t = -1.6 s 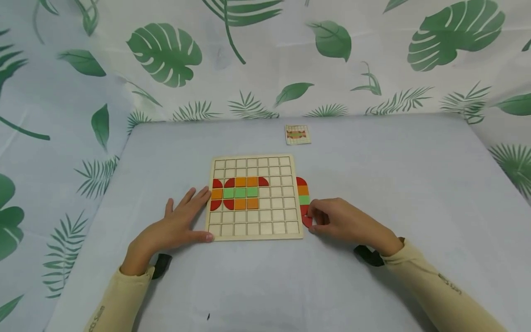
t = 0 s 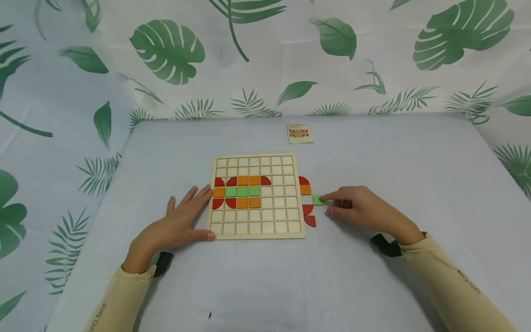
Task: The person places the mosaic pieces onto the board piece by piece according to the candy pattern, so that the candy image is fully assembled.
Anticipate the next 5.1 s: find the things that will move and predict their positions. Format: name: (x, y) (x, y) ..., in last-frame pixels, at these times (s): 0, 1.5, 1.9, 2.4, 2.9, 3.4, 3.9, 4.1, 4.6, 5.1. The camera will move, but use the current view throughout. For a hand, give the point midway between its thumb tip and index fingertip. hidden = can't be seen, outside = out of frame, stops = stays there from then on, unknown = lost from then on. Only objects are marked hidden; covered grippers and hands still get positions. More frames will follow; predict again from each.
green square tile: (319, 200) (310, 193) (301, 192) (289, 189) (277, 188) (268, 190) stops
right hand: (332, 206) (321, 193) (311, 190) (300, 188) (289, 186) (280, 188) (279, 189) (279, 188) (282, 190) (300, 195)

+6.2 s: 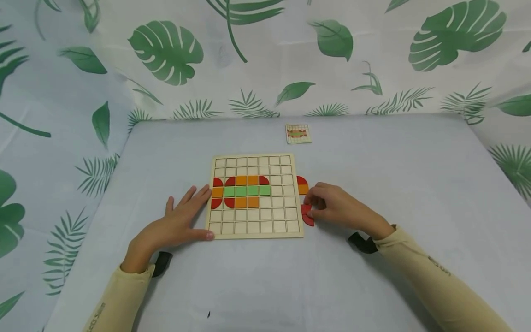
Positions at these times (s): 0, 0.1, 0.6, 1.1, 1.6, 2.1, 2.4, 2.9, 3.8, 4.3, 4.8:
red quarter-circle tile: (305, 209) (305, 209) (307, 210) (300, 203) (288, 202) (276, 200) (269, 200) (265, 202) stops
right hand: (317, 210) (317, 211) (317, 209) (310, 202) (299, 202) (287, 199) (280, 199) (278, 199) (277, 198) (285, 197) (306, 177)

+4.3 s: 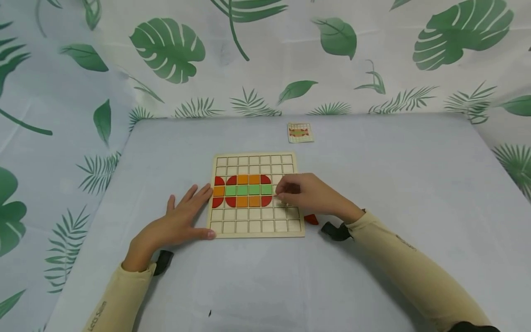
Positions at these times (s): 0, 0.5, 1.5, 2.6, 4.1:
red quarter-circle tile: (303, 179) (303, 179) (303, 179) (312, 173) (279, 176)
right hand: (287, 196) (308, 176) (311, 178) (320, 175) (288, 173)

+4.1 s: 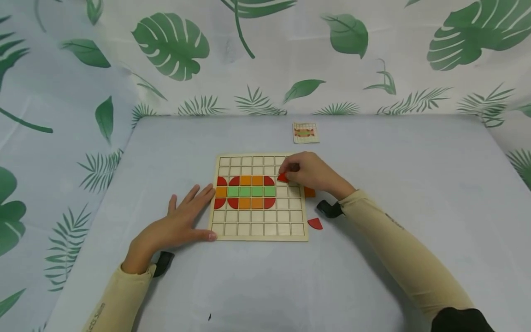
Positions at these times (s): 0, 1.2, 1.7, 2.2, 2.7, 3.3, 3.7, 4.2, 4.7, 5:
orange square tile: (309, 192) (309, 192) (309, 192) (309, 192) (311, 191) (312, 189) (304, 186) (290, 186) (285, 190) (284, 191)
right hand: (293, 175) (293, 178) (304, 178) (318, 183) (317, 191) (319, 188) (313, 184) (301, 185) (297, 189) (295, 189)

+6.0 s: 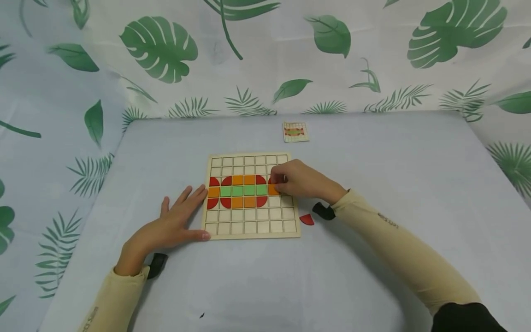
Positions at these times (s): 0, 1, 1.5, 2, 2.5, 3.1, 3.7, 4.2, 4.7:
red quarter-circle tile: (307, 219) (307, 219) (307, 219) (307, 219) (309, 215) (296, 208) (281, 198) (277, 200) (275, 200)
right hand: (283, 188) (304, 197) (315, 212) (317, 219) (321, 216) (306, 208) (292, 199) (288, 200) (287, 199)

